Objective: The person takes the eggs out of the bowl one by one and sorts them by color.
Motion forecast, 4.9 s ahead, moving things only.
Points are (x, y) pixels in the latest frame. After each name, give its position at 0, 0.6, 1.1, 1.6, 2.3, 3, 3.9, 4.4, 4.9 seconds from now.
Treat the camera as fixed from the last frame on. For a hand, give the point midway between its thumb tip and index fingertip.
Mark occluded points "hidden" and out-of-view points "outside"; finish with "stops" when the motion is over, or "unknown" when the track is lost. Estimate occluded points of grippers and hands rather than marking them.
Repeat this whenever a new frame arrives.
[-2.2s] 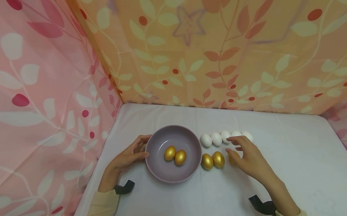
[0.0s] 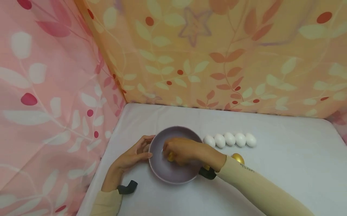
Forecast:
golden egg: (171, 156) (170, 157) (167, 154) (166, 155) (173, 148) (188, 142) (215, 143) (224, 145) (239, 150)
right hand: (171, 159) (172, 158) (164, 156) (163, 157) (170, 151) (187, 144) (215, 146) (224, 147) (239, 151)

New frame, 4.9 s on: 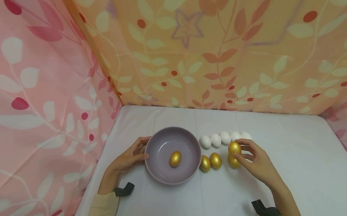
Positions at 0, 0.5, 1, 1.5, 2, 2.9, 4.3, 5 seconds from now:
golden egg: (234, 160) (234, 160) (232, 160) (229, 160) (228, 160) (227, 157) stops
golden egg: (234, 148) (244, 153) (243, 157) (240, 157) (237, 156) hidden (238, 156) (238, 156)
right hand: (234, 149) (244, 153) (243, 156) (239, 157) (238, 156) (217, 143) (172, 161) (172, 158)

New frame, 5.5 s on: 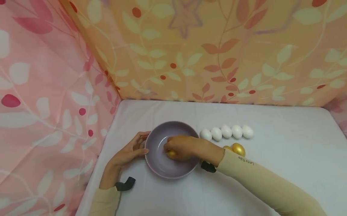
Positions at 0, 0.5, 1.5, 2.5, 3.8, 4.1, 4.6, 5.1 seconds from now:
golden egg: (172, 153) (171, 153) (177, 144) (203, 137) (247, 140) (247, 143) (247, 146) (246, 148)
right hand: (170, 155) (168, 155) (175, 147) (203, 138) (247, 140) (247, 143) (246, 145) (244, 147)

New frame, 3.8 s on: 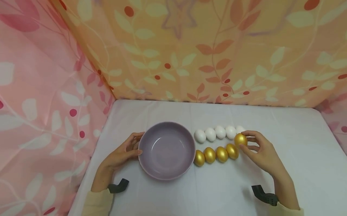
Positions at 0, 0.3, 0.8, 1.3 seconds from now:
golden egg: (241, 140) (240, 143) (241, 147) (240, 149)
right hand: (241, 141) (240, 144) (240, 146) (238, 148)

